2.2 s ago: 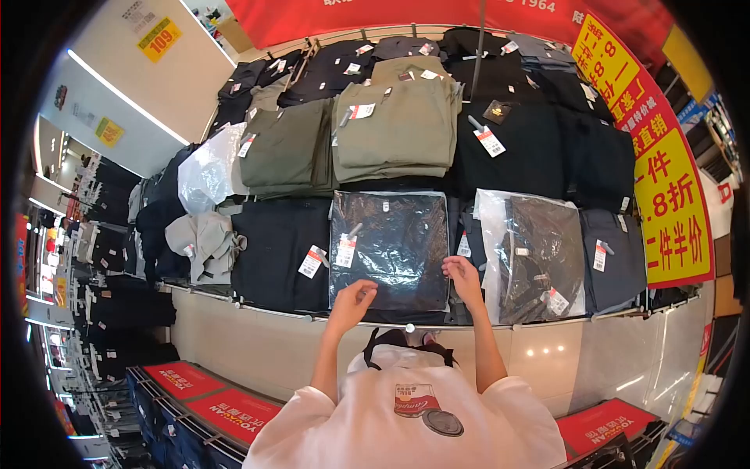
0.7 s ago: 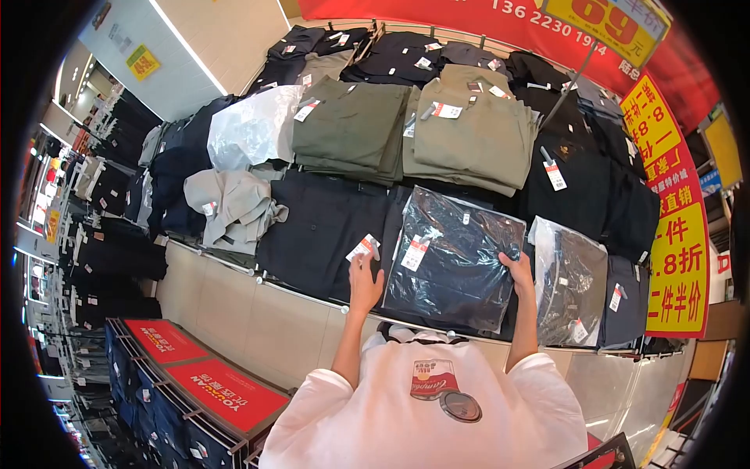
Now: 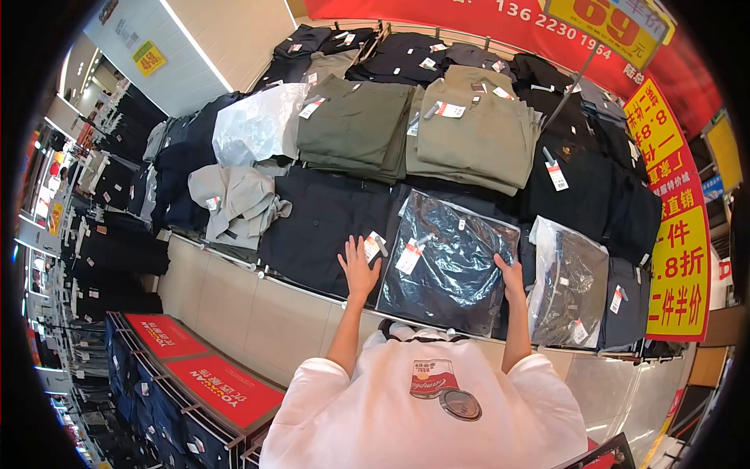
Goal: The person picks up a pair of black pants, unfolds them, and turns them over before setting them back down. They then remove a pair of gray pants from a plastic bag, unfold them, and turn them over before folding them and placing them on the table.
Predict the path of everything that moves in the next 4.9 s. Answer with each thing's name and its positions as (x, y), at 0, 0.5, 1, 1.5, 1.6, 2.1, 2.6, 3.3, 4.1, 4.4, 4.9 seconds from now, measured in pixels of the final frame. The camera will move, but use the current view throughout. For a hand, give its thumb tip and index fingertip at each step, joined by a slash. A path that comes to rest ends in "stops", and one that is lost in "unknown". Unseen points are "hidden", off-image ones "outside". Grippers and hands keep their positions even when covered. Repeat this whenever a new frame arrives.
black pants: (327, 231) (327, 231) (327, 231) (327, 231) (327, 231) (327, 231) (327, 231) (327, 231) (290, 218) (346, 230) (403, 245)
left hand: (379, 262)/(359, 238) (365, 266)/(354, 252) (376, 261)/(365, 247) (345, 269)/(326, 249) (338, 269)/(321, 250) (336, 267)/(337, 267) (360, 274)/(332, 248) (338, 251)/(330, 242) (228, 208)/(241, 199) (386, 225)/(389, 219) (385, 260)/(385, 254)
right hand: (496, 256)/(498, 251) (494, 261)/(493, 254) (495, 270)/(493, 263) (502, 254)/(505, 249) (503, 254)/(511, 251) (499, 259)/(511, 246) (444, 273)/(442, 268) (423, 286)/(422, 282) (420, 286)/(419, 282) (394, 293)/(408, 246) (447, 266)/(442, 260)

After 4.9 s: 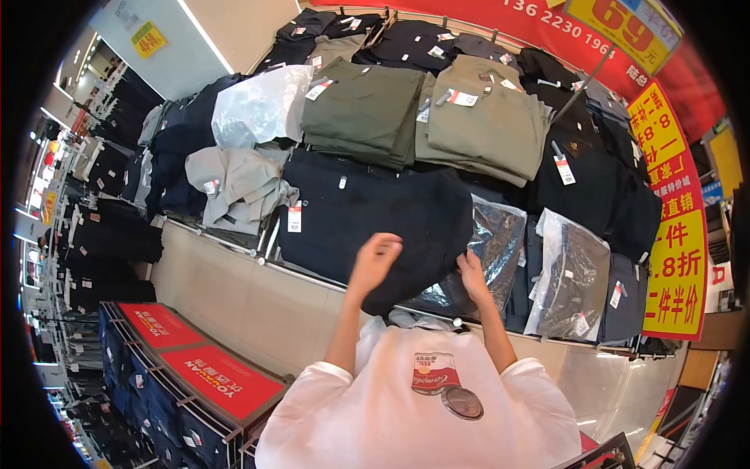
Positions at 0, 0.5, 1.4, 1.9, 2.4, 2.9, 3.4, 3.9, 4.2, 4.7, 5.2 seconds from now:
black pants: (412, 232) (407, 241) (434, 231) (458, 237) (519, 250) (486, 210) (497, 193) (525, 258) (541, 270) (495, 238) (438, 210)
left hand: (399, 247)/(398, 241) (356, 256)/(342, 255) (428, 238)/(431, 219) (457, 279)/(459, 271) (434, 273)/(433, 266) (356, 141)/(361, 132) (379, 168)/(370, 173) (448, 197)/(455, 196) (508, 250)/(502, 260) (445, 165)/(451, 160) (403, 149)/(399, 145)
right hand: (457, 254)/(452, 248) (477, 230)/(470, 231) (492, 227)/(475, 225) (529, 233)/(520, 232) (610, 246)/(610, 228) (644, 202)/(634, 188) (641, 167)/(634, 168) (623, 217)/(606, 229) (621, 234)/(604, 250) (578, 248)/(579, 243) (531, 230)/(533, 219)

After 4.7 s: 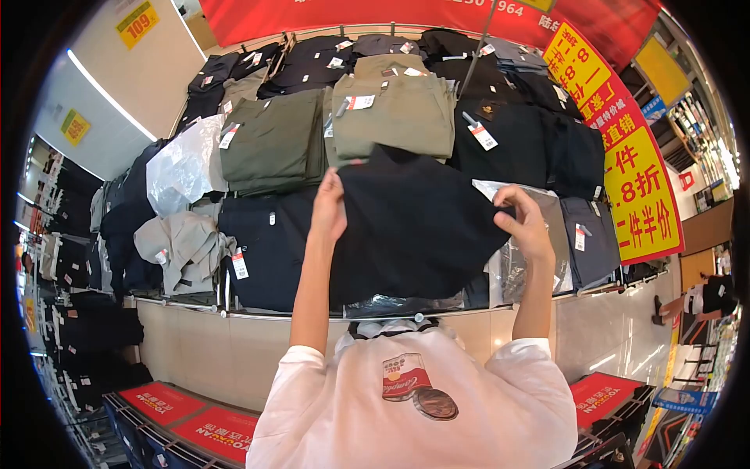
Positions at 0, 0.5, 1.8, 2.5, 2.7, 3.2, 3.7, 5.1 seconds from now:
black pants: (410, 229) (344, 221) (360, 234) (374, 215) (388, 221) (379, 217) (376, 218) (426, 179)
left hand: (343, 176)/(348, 168) (291, 176)/(284, 175) (268, 206)/(273, 203) (301, 169)/(297, 168) (370, 183)/(336, 155) (289, 193)/(293, 176) (296, 169)/(308, 161) (287, 216)/(290, 196)
right hand: (496, 211)/(498, 205) (446, 209)/(446, 197) (425, 153)/(418, 154) (433, 106)/(416, 111) (402, 124)/(388, 135) (456, 118)/(458, 115) (438, 141)/(441, 155) (486, 184)/(487, 170)

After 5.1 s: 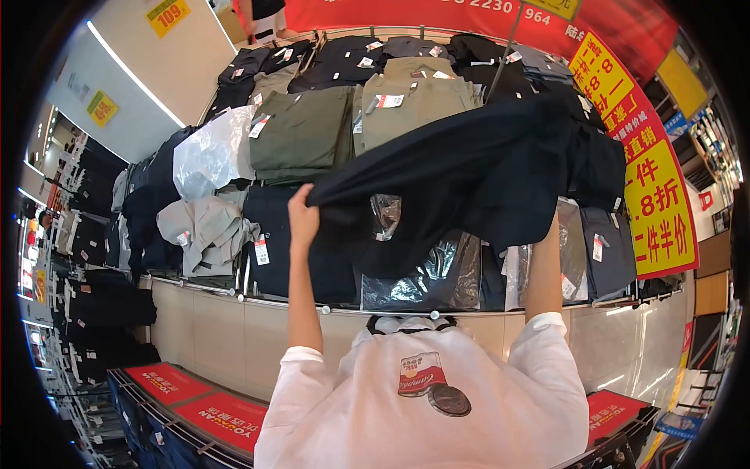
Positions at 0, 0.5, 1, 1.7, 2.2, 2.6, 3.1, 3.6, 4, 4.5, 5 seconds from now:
black pants: (451, 176) (454, 176) (426, 186) (359, 161) (338, 159) (358, 165) (363, 182) (368, 228) (383, 219) (417, 223) (390, 201)
left hand: (313, 204)/(318, 185) (323, 193)/(318, 176) (430, 229)/(386, 181) (330, 133)/(333, 124) (276, 123)/(298, 111) (229, 133)/(241, 118) (291, 161)/(288, 152) (326, 170)/(321, 171) (389, 184)/(377, 162) (373, 228)/(370, 223) (304, 169)/(310, 163)
right hand: (508, 185)/(510, 171) (499, 179)/(498, 167) (430, 188)/(426, 178) (405, 252)/(413, 219) (403, 230)/(403, 213) (516, 147)/(515, 143) (516, 143)/(518, 149) (437, 193)/(442, 180) (395, 219)/(390, 211) (442, 168)/(432, 166) (453, 142)/(442, 150)

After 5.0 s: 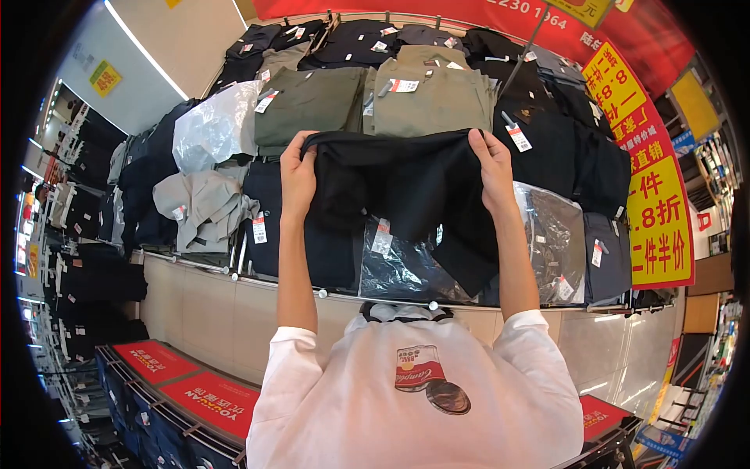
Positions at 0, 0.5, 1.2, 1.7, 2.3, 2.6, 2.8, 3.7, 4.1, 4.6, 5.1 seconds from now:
black pants: (404, 185) (390, 198) (475, 186) (460, 186) (420, 182) (448, 195) (422, 201) (273, 152) (303, 196) (324, 199) (324, 199)
left hand: (316, 145)/(323, 139) (420, 156)/(422, 143) (435, 265)/(408, 204) (373, 208)/(374, 196) (295, 178)/(299, 164) (391, 255)/(375, 202) (423, 255)/(405, 200) (204, 147)/(213, 135) (285, 182)/(276, 161) (348, 254)/(342, 241) (376, 271)/(372, 259)
right hand: (474, 132)/(462, 138) (391, 221)/(393, 190) (525, 175)/(507, 158) (534, 177)/(515, 161) (522, 172)/(510, 158) (509, 173)/(489, 160) (439, 191)/(424, 182) (405, 244)/(405, 232) (424, 245)/(423, 236) (489, 240)/(495, 233) (472, 237)/(475, 241)

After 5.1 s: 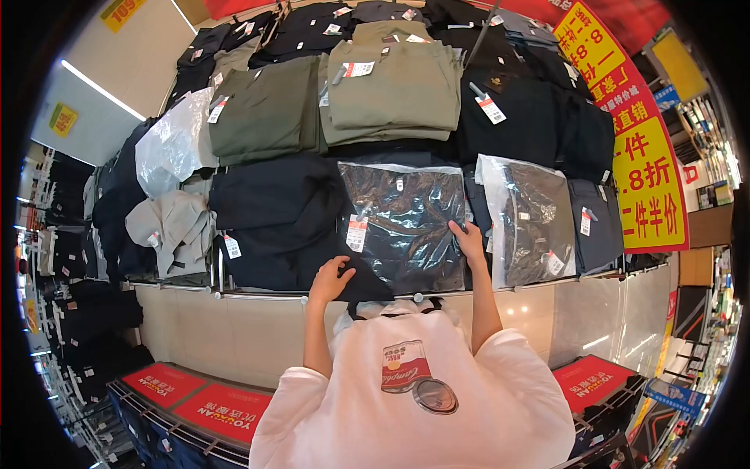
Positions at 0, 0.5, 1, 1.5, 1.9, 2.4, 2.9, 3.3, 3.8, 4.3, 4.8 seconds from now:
dark gray pants in a clear plastic bag: (404, 225) (412, 224) (420, 223) (436, 221) (422, 217) (406, 218) (413, 230) (407, 235) (407, 231) (402, 238) (399, 246)
left hand: (353, 272)/(347, 259) (348, 262)/(338, 248) (371, 232)/(367, 226) (380, 234)/(381, 222) (372, 246)/(372, 229) (355, 250)/(357, 238) (354, 250)/(356, 239) (332, 177)/(342, 170) (332, 159)/(337, 156) (347, 184)/(347, 178) (356, 197)/(357, 191)
right hand: (450, 223)/(454, 225) (466, 220)/(466, 225) (481, 223)/(471, 212) (525, 211)/(518, 201) (517, 212)/(508, 203) (497, 218)/(487, 205) (490, 187)/(481, 183) (477, 207)/(470, 203) (489, 183)/(484, 175) (480, 162)/(486, 152) (369, 193)/(369, 186)

